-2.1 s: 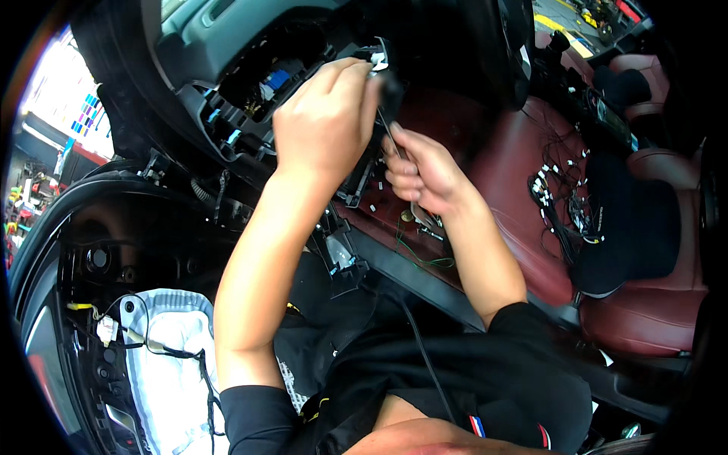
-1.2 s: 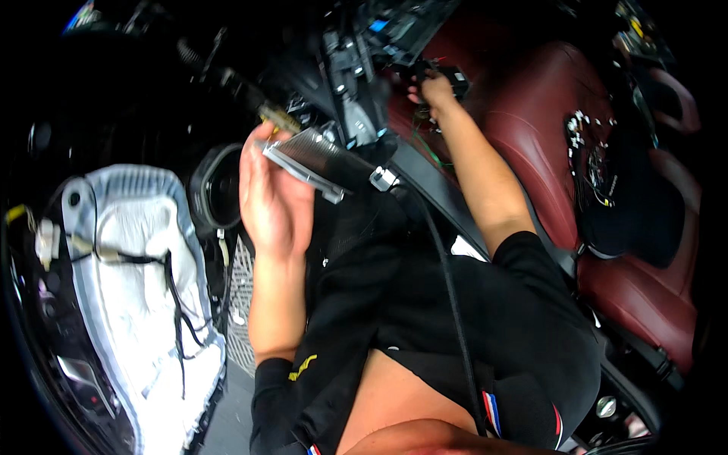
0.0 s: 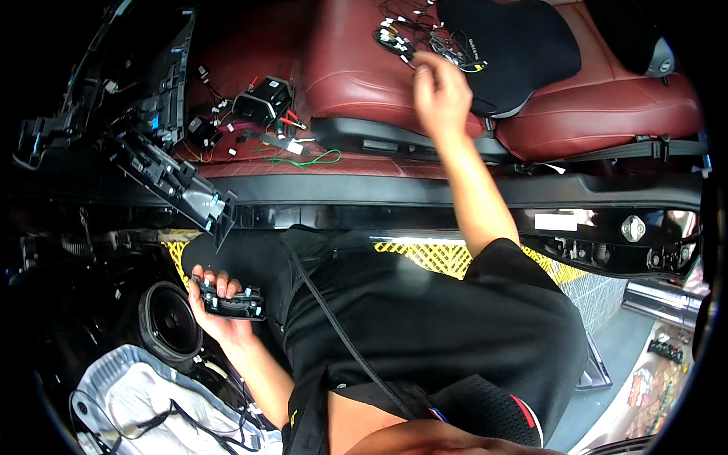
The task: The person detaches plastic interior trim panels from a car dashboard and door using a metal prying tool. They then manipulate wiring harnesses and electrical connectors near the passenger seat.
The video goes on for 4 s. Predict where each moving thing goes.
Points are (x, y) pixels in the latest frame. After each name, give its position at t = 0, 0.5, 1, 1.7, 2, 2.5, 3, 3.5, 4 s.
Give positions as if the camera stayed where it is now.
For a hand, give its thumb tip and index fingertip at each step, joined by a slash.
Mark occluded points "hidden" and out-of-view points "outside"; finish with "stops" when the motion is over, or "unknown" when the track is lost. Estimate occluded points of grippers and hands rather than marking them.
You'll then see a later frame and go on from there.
dark trim panel with blue clips: (231, 303) (225, 315) (226, 312) (246, 310) (248, 309) (252, 299) (246, 298) (239, 281) (235, 289)
black and silver trim panel with white wire: (450, 50) (442, 49) (499, 18) (317, 132) (306, 175) (310, 169) (295, 159) (281, 149) (281, 149)
left hand: (188, 285)/(196, 269) (189, 302)/(194, 289) (182, 303)/(188, 286) (201, 303)/(206, 285) (205, 302)/(209, 286) (210, 288)/(214, 273) (213, 285)/(208, 273) (246, 273)/(230, 257) (220, 278)/(219, 270)
right hand: (422, 70)/(418, 60) (442, 63)/(448, 52) (494, 3)/(504, 5) (314, 88)/(288, 112) (293, 154)/(289, 160) (299, 149)/(296, 147) (283, 131)/(277, 116) (248, 266)/(239, 262) (238, 282)/(230, 275)

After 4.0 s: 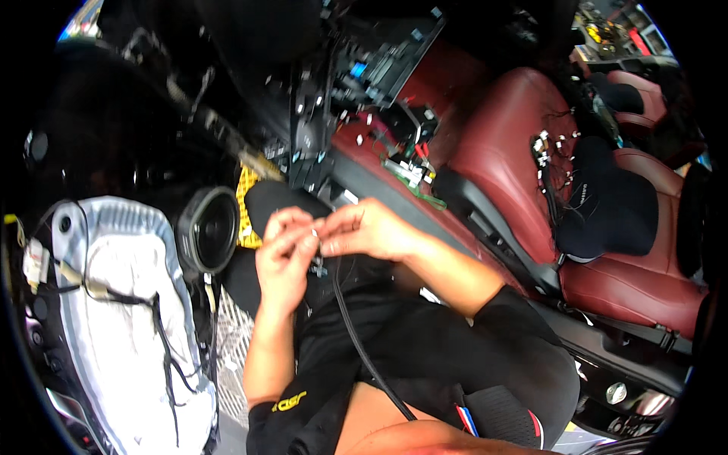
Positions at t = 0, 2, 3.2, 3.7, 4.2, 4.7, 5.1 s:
dark trim panel with blue clips: (317, 253) (316, 259) (299, 256) (301, 273) (311, 280) (312, 267) (283, 255)
left hand: (315, 234)/(317, 226) (294, 208)/(316, 207) (264, 205)/(289, 207) (271, 221)/(294, 223) (291, 220)/(310, 226) (281, 220)/(303, 221) (238, 214)/(261, 216)
right hand: (326, 249)/(318, 237) (330, 258)/(333, 239) (309, 245)/(298, 239) (303, 260)/(301, 246) (316, 270)/(317, 256) (315, 243)/(308, 242) (321, 239)/(309, 243)

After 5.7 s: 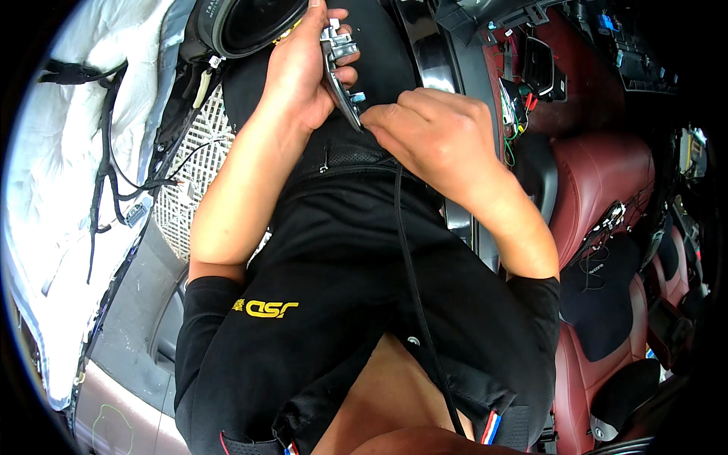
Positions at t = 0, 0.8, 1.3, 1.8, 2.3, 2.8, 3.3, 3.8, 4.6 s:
dark trim panel with blue clips: (339, 74) (356, 96) (368, 103) (375, 115) (340, 105) (334, 94) (347, 94) (353, 112) (354, 118)
left hand: (308, 6)/(338, 17) (341, 24)/(363, 40) (361, 29)/(383, 55) (360, 37)/(388, 67) (322, 19)/(370, 40) (313, 9)/(362, 19) (327, 18)/(361, 31) (350, 34)/(376, 52) (341, 49)/(372, 63)
right hand: (390, 127)/(389, 124) (378, 155)/(376, 143) (366, 181)/(375, 165) (367, 191)/(375, 176) (397, 148)/(382, 142) (374, 131)/(374, 113) (381, 127)/(374, 118) (373, 148)/(373, 131) (375, 152)/(379, 133)

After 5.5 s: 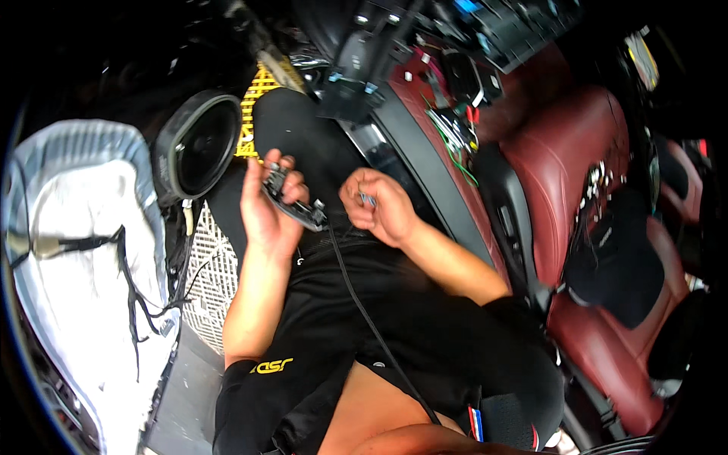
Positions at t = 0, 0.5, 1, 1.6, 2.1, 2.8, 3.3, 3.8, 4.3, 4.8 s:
dark trim panel with blue clips: (291, 201) (317, 172) (386, 166) (429, 110) (513, 59) hidden hidden hidden hidden hidden
black and silver trim panel with white wire: (454, 129) (454, 129) (454, 129) (454, 129) (454, 129) (454, 129) (454, 117) (513, 138) (326, 147) (306, 156)
black battery pack with red clamps: (472, 80) (472, 80) (472, 80) (472, 80) (463, 77) (461, 68) stops
left hand: (255, 160)/(278, 151) (313, 111)/(341, 121) (390, 116)/(398, 121) (393, 90)/(397, 89) (344, 128)/(355, 124) (358, 143)/(367, 137) (341, 154)/(352, 142) (406, 168)/(407, 133) (326, 137)/(329, 81) (264, 118)/(306, 87)
right hand: (360, 188)/(351, 192) (367, 185)/(361, 179) (372, 209)/(385, 205) (432, 122)/(429, 139) (488, 82)/(492, 95) (476, 89)/(485, 92) (446, 125)/(469, 122) (494, 150)/(540, 147) (480, 187)/(484, 143) (453, 131)/(427, 128)

